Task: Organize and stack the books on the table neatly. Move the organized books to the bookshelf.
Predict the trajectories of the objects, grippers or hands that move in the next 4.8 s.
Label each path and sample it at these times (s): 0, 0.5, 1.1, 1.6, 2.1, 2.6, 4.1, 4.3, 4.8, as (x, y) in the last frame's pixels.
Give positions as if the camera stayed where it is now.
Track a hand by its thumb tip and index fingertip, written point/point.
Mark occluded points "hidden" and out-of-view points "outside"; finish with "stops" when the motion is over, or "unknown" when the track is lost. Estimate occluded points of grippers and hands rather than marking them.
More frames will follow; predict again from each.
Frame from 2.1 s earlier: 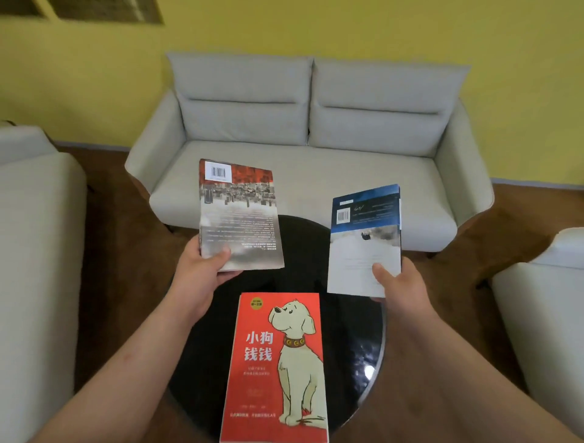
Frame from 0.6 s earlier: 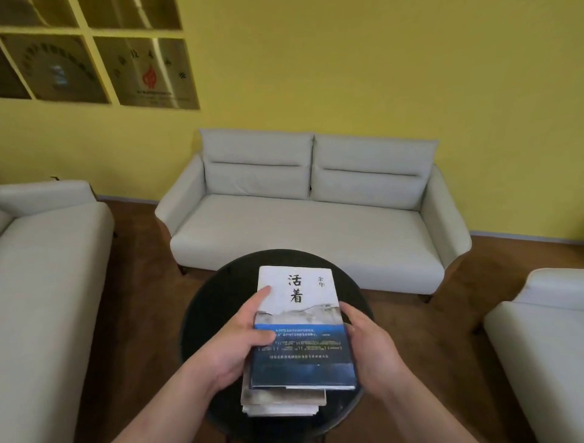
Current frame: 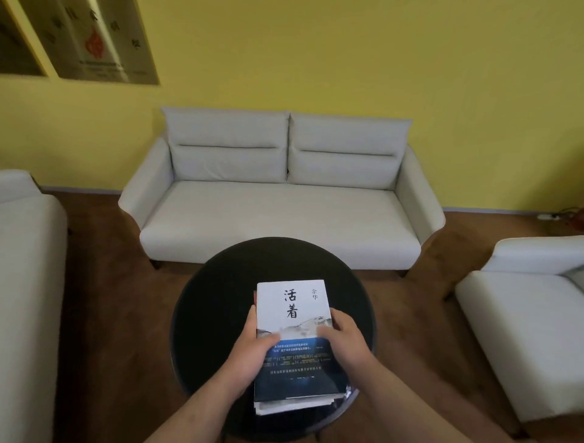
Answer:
blue and white book: (297, 340) (297, 337) (297, 340) (298, 340) (319, 332) (323, 331) outside hidden hidden
stack of books with red and blue covers: (297, 349) (299, 349) (300, 353) (299, 356) (309, 351) (303, 348) outside outside hidden
left hand: (283, 332)/(273, 301) (278, 330)/(263, 304) (279, 335)/(265, 308) (279, 335)/(273, 335) (291, 323)/(290, 333) (292, 310)/(303, 328) unknown
right hand: (317, 328)/(315, 317) (317, 318)/(318, 307) (315, 320)/(320, 307) (320, 324)/(311, 341) (337, 313)/(324, 331) (338, 310)/(327, 324) outside unknown

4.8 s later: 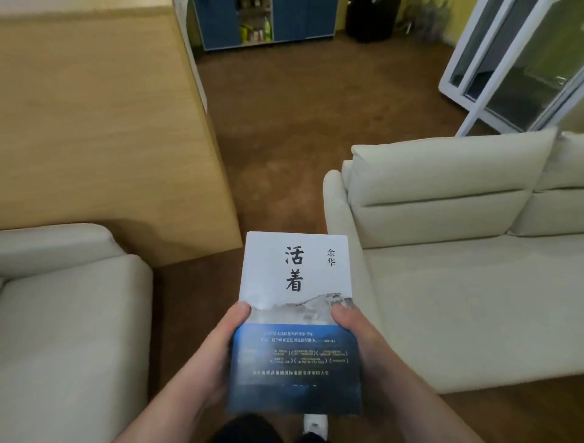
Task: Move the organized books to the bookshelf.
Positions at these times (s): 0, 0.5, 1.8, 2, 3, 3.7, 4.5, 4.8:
blue and white book: (296, 322) (254, 185) (290, 56) (280, 46) (198, 35) (119, 44) (98, 59) (108, 59)
stack of books with red and blue covers: (296, 323) (254, 186) (290, 57) (280, 46) (199, 35) (119, 44) (98, 59) (108, 59)
left hand: (261, 311)/(288, 329) (218, 178)/(224, 180) (279, 50)/(284, 57) (272, 38)/(275, 49) (192, 33)/(197, 43) (120, 43)/(124, 39) (95, 42)/(110, 75) (109, 47)/(121, 73)
right hand: (327, 312)/(314, 303) (272, 170)/(267, 184) (299, 48)/(299, 59) (291, 37)/(289, 50) (198, 21)/(194, 38) (113, 36)/(109, 58) (80, 45)/(81, 74) (90, 48)/(91, 68)

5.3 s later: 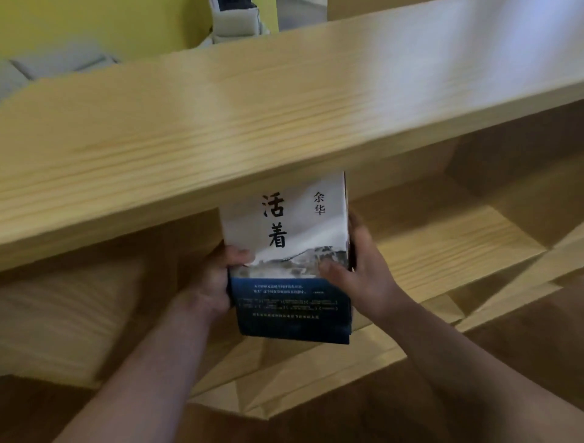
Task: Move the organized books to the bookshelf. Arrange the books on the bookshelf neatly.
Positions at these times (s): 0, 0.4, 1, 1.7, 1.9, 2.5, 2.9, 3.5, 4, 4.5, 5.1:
blue and white book: (288, 263) (297, 266) (288, 291) (187, 270) (159, 271) (130, 277) (133, 266) (131, 266) (135, 267) (141, 277) (141, 277)
stack of books with red and blue covers: (288, 263) (305, 246) (320, 269) (235, 265) (207, 260) (172, 259) (173, 256) (173, 250) (175, 249) (183, 266) (183, 266)
right hand: (315, 264)/(330, 211) (308, 278)/(337, 215) (339, 271)/(331, 237) (253, 293)/(252, 248) (233, 289)/(231, 238) (216, 281)/(220, 246) (215, 285)/(223, 235) (221, 285)/(226, 233) (227, 290)/(231, 231) (259, 298)/(255, 266) outside

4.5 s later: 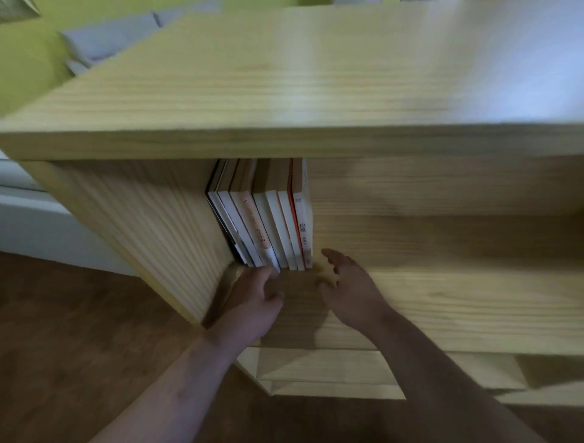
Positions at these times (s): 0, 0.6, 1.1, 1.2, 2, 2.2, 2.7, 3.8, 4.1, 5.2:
left hand: (284, 286)/(284, 271) outside outside outside outside outside/(3, 350) (92, 230)/(101, 231) (231, 123)/(233, 126) (239, 109)/(240, 111) (257, 64)/(258, 65)
right hand: (319, 280)/(322, 248) outside outside outside (125, 377)/(140, 370) (137, 322)/(147, 322) (184, 243)/(193, 245) (294, 133)/(297, 139) (299, 116)/(301, 121) (307, 62)/(308, 66)

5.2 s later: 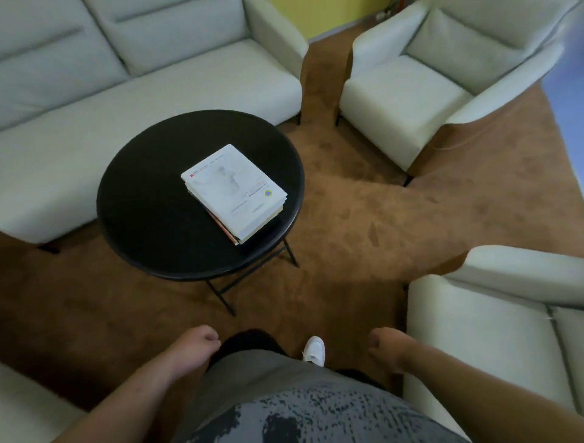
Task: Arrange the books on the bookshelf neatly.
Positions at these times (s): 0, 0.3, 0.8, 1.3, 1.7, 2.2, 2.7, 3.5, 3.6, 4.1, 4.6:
stack of books with white AI cover: (234, 194) (234, 194) (240, 199) (243, 199) (283, 214) (275, 203) (248, 239) outside outside outside hidden
left hand: (218, 342)/(221, 340) (225, 261)/(231, 262) (211, 193)/(209, 200) (220, 193)/(228, 206) (267, 210)/(267, 222) (264, 202)/(270, 211) (240, 252)/(241, 252) outside outside unknown
right hand: (367, 347)/(367, 347) (347, 281)/(350, 283) (250, 172)/(260, 175) (246, 177)/(244, 186) (282, 194)/(281, 200) (284, 184)/(280, 196) (250, 212)/(242, 225) outside outside outside unknown

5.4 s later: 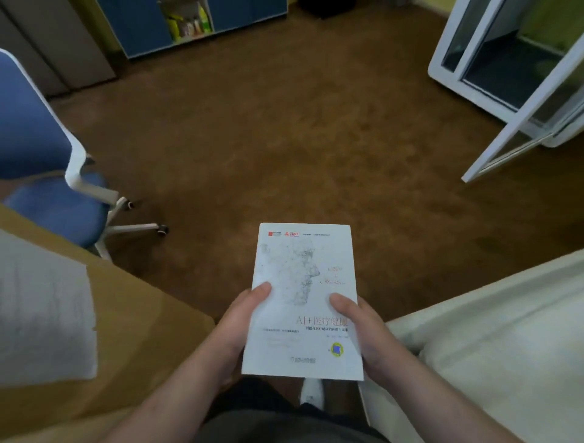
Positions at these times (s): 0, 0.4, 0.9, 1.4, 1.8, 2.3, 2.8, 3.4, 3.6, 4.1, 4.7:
stack of books with white AI cover: (304, 299) (282, 197) (205, 124) (141, 109) (92, 145) outside outside outside outside outside outside
left hand: (274, 289)/(287, 292) (259, 183)/(270, 196) (185, 109)/(200, 129) (119, 101)/(138, 119) (66, 145)/(85, 152) outside outside outside outside outside outside
right hand: (330, 300)/(322, 292) (299, 194)/(296, 198) (214, 117)/(217, 126) (147, 96)/(146, 109) (94, 133)/(95, 143) outside outside outside outside outside outside

